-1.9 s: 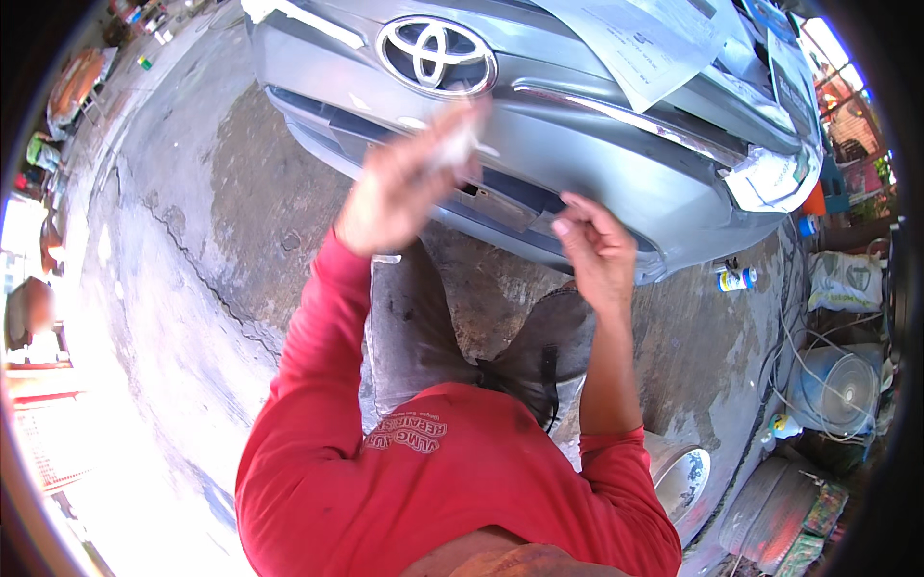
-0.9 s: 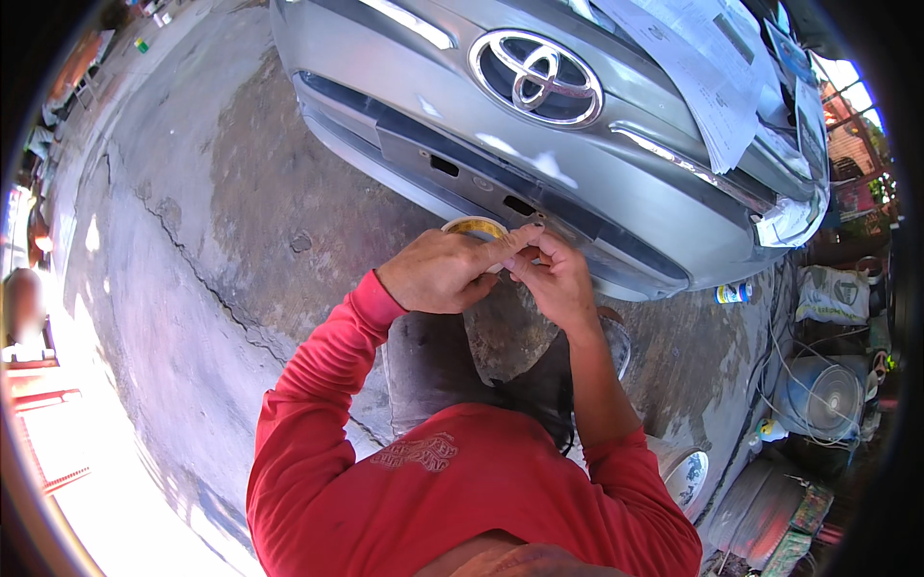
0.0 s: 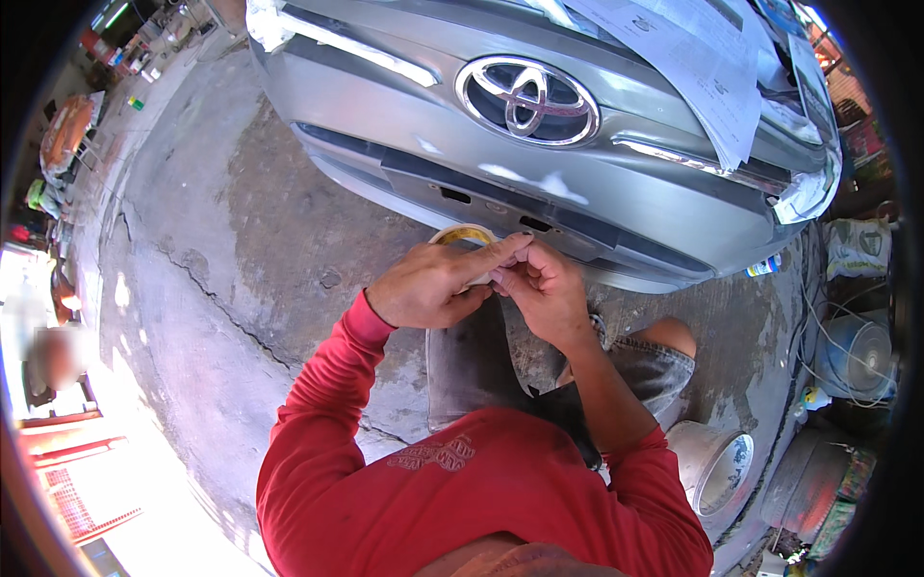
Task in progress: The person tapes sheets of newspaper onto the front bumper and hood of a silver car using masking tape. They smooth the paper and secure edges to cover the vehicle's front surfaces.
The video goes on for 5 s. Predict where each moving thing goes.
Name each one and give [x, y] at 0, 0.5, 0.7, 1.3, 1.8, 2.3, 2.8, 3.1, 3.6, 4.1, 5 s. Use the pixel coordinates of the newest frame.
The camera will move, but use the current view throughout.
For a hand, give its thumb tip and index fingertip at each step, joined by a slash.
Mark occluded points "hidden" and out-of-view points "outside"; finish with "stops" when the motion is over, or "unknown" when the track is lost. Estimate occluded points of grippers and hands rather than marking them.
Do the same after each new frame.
roll of masking tape: [465, 242] [469, 255] [476, 236] [481, 279] [471, 280] [483, 293] [493, 277] [503, 278] [509, 282] [496, 282] [483, 249]
left hand: [477, 291]/[523, 235] [455, 302]/[480, 204] [438, 245]/[432, 149] [414, 97]/[385, 57] [407, 91]/[395, 62] [351, 45]/[335, 48] [328, 41]/[314, 44] [297, 31]/[287, 34] [276, 20]/[270, 24] [350, 50]/[339, 55] [417, 91]/[410, 82]
right hand: [495, 276]/[497, 257] [480, 270]/[478, 225] [495, 249]/[497, 219] [501, 286]/[495, 257] [499, 279]/[479, 251] [507, 293]/[491, 263] [520, 278]/[502, 249] [527, 280]/[513, 250] [531, 286]/[519, 255] [520, 286]/[507, 254] [502, 258]/[501, 224]

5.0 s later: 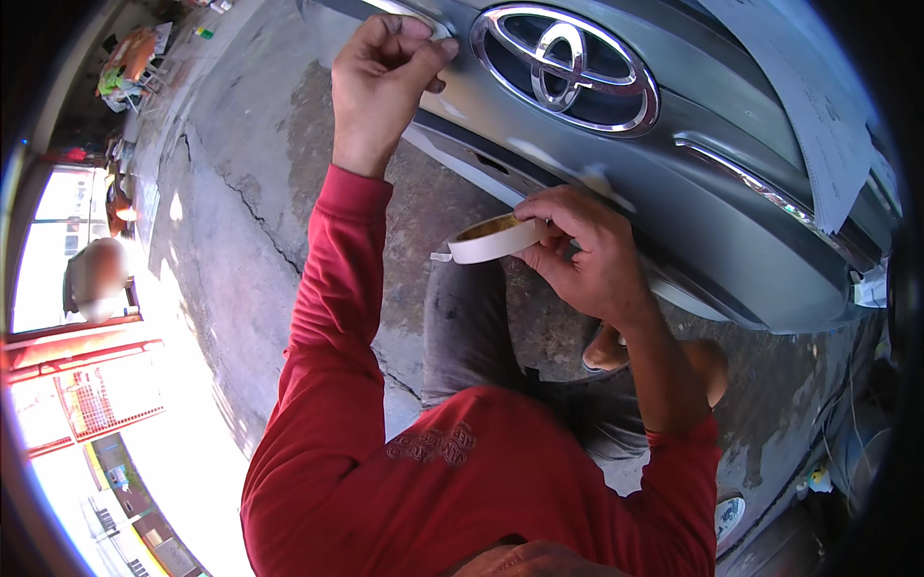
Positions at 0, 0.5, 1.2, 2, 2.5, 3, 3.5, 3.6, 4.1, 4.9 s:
roll of masking tape: [497, 238] [517, 180] [500, 181] [541, 33] [548, 26] [540, 28] [548, 34] [538, 28] [488, 3] [461, 32]
left hand: [437, 44]/[431, 33] [499, 249]/[498, 211] [492, 252]/[491, 222] [558, 15]/[622, 19] [579, 16]/[633, 14] [586, 26]/[618, 18] [571, 7]/[578, 12] [561, 7]/[581, 17] outside [513, 13]/[547, 11]
right hand: [519, 252]/[522, 213] [541, 213]/[570, 139] [557, 210]/[562, 195] [647, 100]/[636, 108] [656, 94]/[640, 112] [633, 110]/[643, 112] [634, 109]/[637, 71] [633, 106]/[637, 69] [629, 103]/[623, 53] [616, 85]/[613, 47]

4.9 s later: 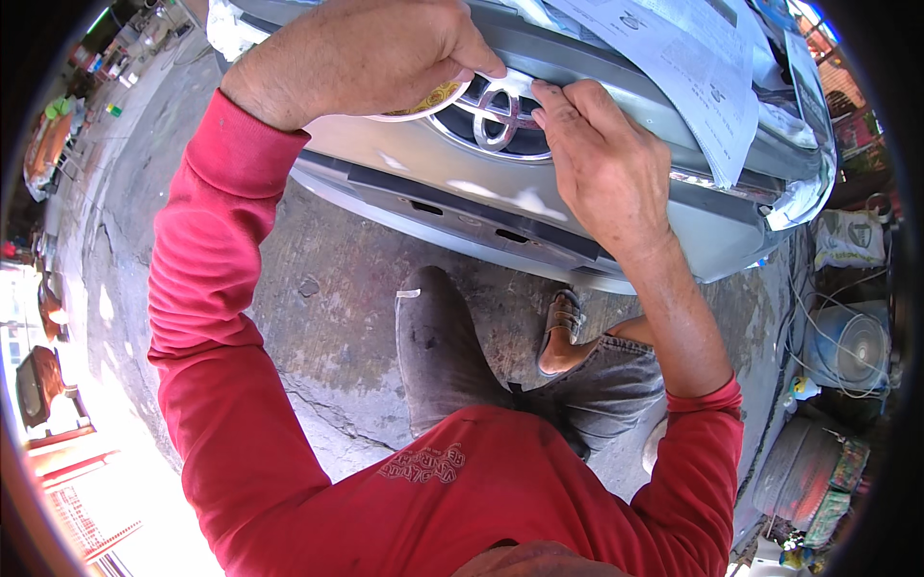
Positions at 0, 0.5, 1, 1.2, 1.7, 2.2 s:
roll of masking tape: [419, 92] [382, 85] [382, 101] [380, 110] [369, 113] [378, 132]
left hand: [464, 74]/[487, 68] [419, 67]/[459, 55] [415, 83]/[463, 71] [418, 91]/[463, 71] [399, 88]/[434, 72] [410, 109]/[445, 78]
right hand: [543, 122]/[539, 91] [524, 105]/[516, 76] [517, 102]/[507, 76] [508, 106]/[502, 77] [492, 94]/[482, 68] [499, 94]/[487, 68]

